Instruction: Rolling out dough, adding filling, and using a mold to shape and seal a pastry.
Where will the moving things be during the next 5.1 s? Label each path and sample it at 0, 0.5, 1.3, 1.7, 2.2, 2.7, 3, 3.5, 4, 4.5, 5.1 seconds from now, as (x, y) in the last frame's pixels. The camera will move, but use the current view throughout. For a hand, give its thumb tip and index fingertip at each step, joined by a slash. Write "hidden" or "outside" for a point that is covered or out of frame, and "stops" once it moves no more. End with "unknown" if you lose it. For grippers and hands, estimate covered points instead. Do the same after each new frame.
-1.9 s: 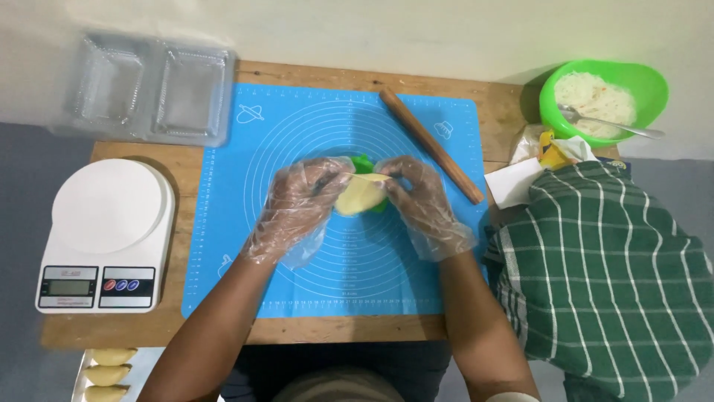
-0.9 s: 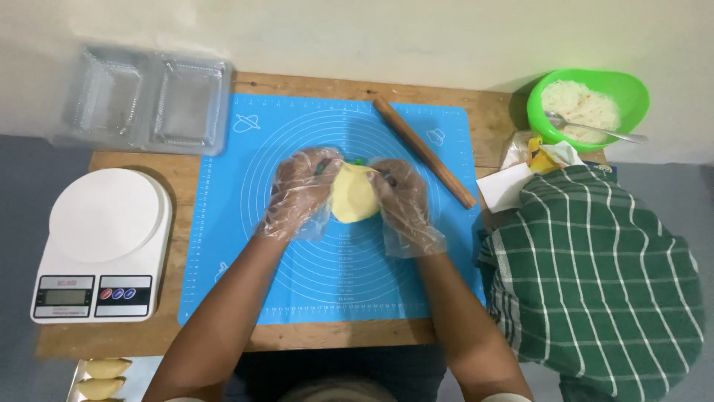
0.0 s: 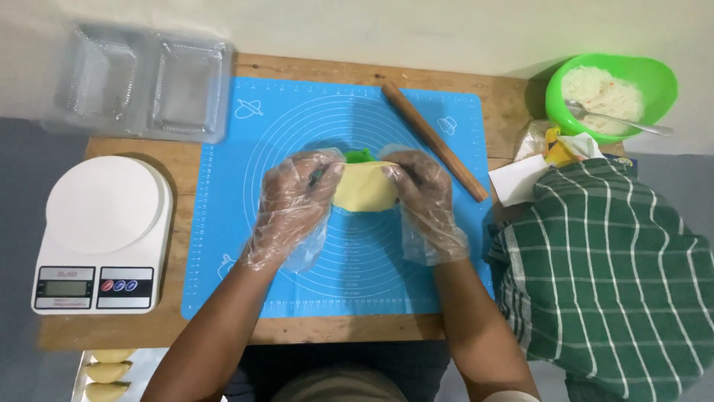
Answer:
pale yellow dough sheet: (365, 186) (357, 185) (354, 183) (357, 184) (363, 187) (360, 189) (359, 191) (355, 211) (364, 205) (355, 187) (350, 177)
green plastic pastry mold: (357, 173) (357, 173) (357, 173) (357, 173) (357, 173) (367, 191) (366, 195) (360, 214) (360, 193) (342, 174) (342, 166)
left hand: (349, 161)/(343, 158) (338, 154)/(335, 155) (344, 149)/(341, 149) (349, 149)/(342, 147) (350, 159)/(331, 163) (342, 173)/(329, 171) (337, 171)/(330, 173) (362, 173)/(352, 166) (362, 175)/(356, 174) (347, 188)/(343, 173) (331, 154)/(314, 159)
right hand: (388, 165)/(384, 160) (372, 158)/(373, 155) (378, 155)/(374, 155) (383, 152)/(376, 154) (404, 168)/(399, 170) (383, 185)/(393, 165) (378, 179)/(387, 160) (380, 188)/(373, 166) (370, 180)/(372, 161) (378, 158)/(375, 159) (371, 171)/(374, 152)

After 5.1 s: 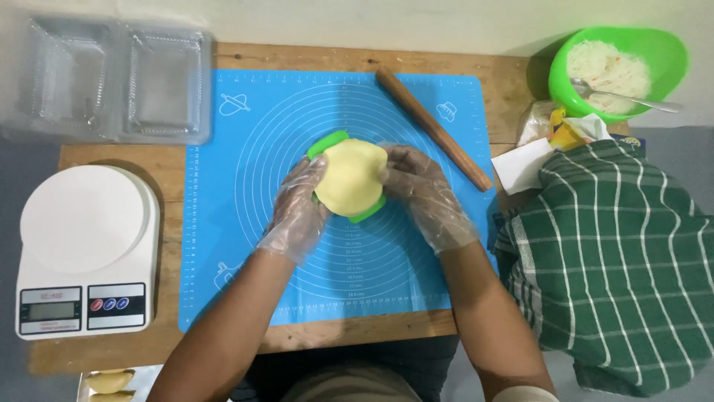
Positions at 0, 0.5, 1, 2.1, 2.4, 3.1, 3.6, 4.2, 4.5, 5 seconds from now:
pale yellow dough sheet: (350, 176) (348, 162) (350, 148) (350, 147) (352, 154) (364, 181) (364, 186) (339, 152) (340, 151) (333, 151)
green plastic pastry mold: (347, 175) (342, 163) (346, 151) (348, 152) (349, 156) (363, 183) (361, 185) (336, 156) (337, 156) (327, 153)
left hand: (329, 153)/(310, 157) (323, 137)/(318, 134) (349, 158)/(332, 127) (327, 152)/(321, 134) (321, 157)/(323, 145) (347, 162)/(340, 149) (351, 166)/(337, 159) (320, 157)/(315, 136) (320, 158)/(315, 137) (313, 152)/(309, 140)
right hand: (373, 171)/(375, 149) (368, 178)/(375, 142) (359, 186)/(389, 132) (363, 183)/(395, 121) (374, 175)/(394, 122) (387, 165)/(390, 136) (388, 162)/(386, 139) (324, 203)/(330, 170) (323, 203)/(330, 170) (338, 192)/(326, 180)

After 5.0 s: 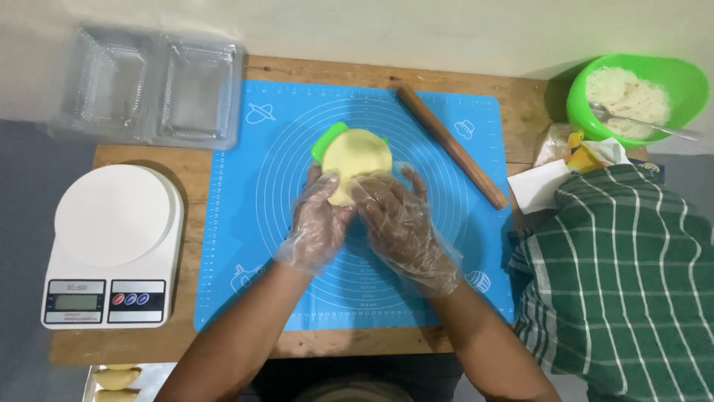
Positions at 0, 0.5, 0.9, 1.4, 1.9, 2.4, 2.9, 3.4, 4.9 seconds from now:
left hand: (336, 164)/(332, 152) (348, 175)/(351, 169) (339, 154)/(350, 149) (336, 158)/(353, 158) (340, 159)/(340, 147) (344, 159)/(339, 143) (345, 164)/(340, 154) (345, 168)/(347, 155) (339, 166)/(345, 156)
right hand: (359, 203)/(348, 191) (343, 210)/(354, 182) (359, 197)/(360, 182) (345, 211)/(355, 176) (351, 208)/(354, 176) (350, 206)/(352, 181) (352, 203)/(354, 178) (361, 197)/(352, 177) (355, 201)/(361, 170)

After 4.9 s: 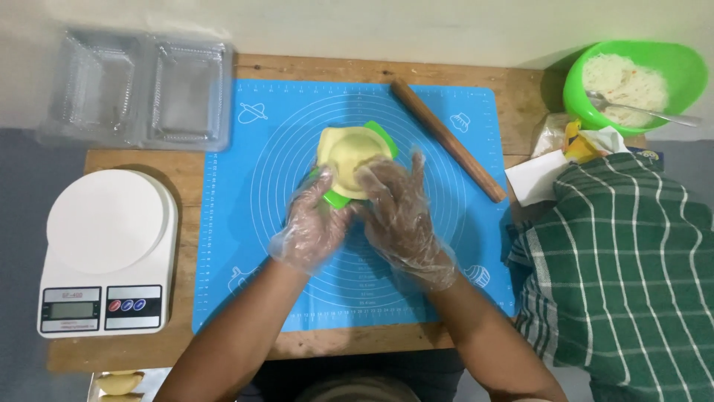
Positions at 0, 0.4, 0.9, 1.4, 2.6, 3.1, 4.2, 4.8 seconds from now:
left hand: (333, 164)/(339, 153) (339, 169)/(332, 136) (339, 158)/(338, 130) (332, 161)/(329, 150) (355, 163)/(358, 160) (342, 163)/(352, 165) (332, 145)/(337, 140) (342, 150)/(348, 143)
right hand: (350, 199)/(355, 168) (345, 206)/(353, 177) (355, 202)/(358, 183) (362, 199)/(351, 180) (348, 202)/(352, 173) (338, 212)/(351, 178) (347, 207)/(348, 178) (345, 202)/(348, 171)

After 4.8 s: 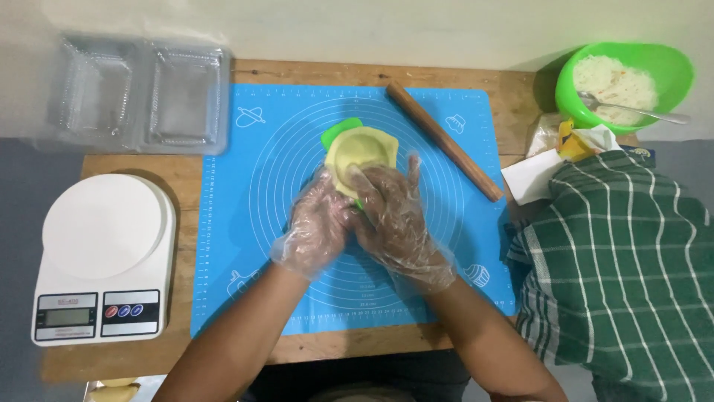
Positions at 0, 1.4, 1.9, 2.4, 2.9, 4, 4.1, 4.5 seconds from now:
pale yellow dough sheet: (361, 160) (363, 162) (356, 168) (365, 167) (367, 171) (335, 156) (327, 151) (306, 166)
green plastic pastry mold: (357, 163) (361, 170) (354, 171) (364, 175) (366, 175) (339, 162) (332, 157) (310, 172)
metal spoon: (631, 109) (631, 109) (631, 109) (631, 109) (631, 109) (631, 109) (631, 109) (617, 107)
left hand: (341, 151)/(346, 145) (343, 162)/(351, 160) (326, 162)/(342, 155) (333, 170)/(354, 163) (332, 162)/(357, 150) (305, 162)/(323, 136) (297, 160)/(306, 128) (264, 168)/(301, 141)
right hand: (344, 203)/(347, 171) (350, 198)/(345, 179) (373, 196)/(366, 161) (345, 228)/(345, 178) (404, 189)/(400, 159) (479, 112)/(523, 73) (592, 38)/outside (633, 102)/(635, 106)

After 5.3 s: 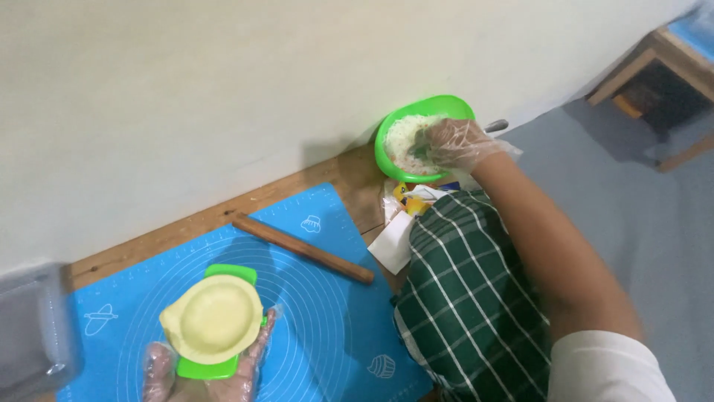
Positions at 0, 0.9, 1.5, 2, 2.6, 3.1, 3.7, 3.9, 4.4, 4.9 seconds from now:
pale yellow dough sheet: (215, 318) (302, 239) (363, 165) (394, 144) (399, 147) (397, 145) (395, 148) (392, 148) (390, 148) (309, 207)
green plastic pastry mold: (220, 322) (302, 245) (362, 175) (393, 153) (398, 154) (397, 152) (394, 156) (392, 157) (387, 156) (310, 212)
metal spoon: (457, 137) (446, 135) (481, 101) (473, 81) (461, 112) (470, 143) (474, 120) (466, 118) (465, 122) (441, 151)
left hand: (152, 341)/(190, 301) (260, 244)/(282, 217) (328, 161)/(350, 150) (363, 140)/(382, 133) (373, 139)/(389, 128) (369, 136)/(386, 127) (367, 142)/(382, 133) (369, 142)/(384, 132) (362, 144)/(377, 138) (271, 212)/(292, 195)
right hand: (424, 143)/(433, 144) (402, 144)/(427, 150) (429, 104)/(449, 116) (401, 82)/(428, 100) (418, 125)/(428, 121) (418, 144)/(427, 139) (435, 128)/(450, 133) (428, 128)/(443, 133) (421, 115)/(436, 119) (401, 149)/(395, 138)

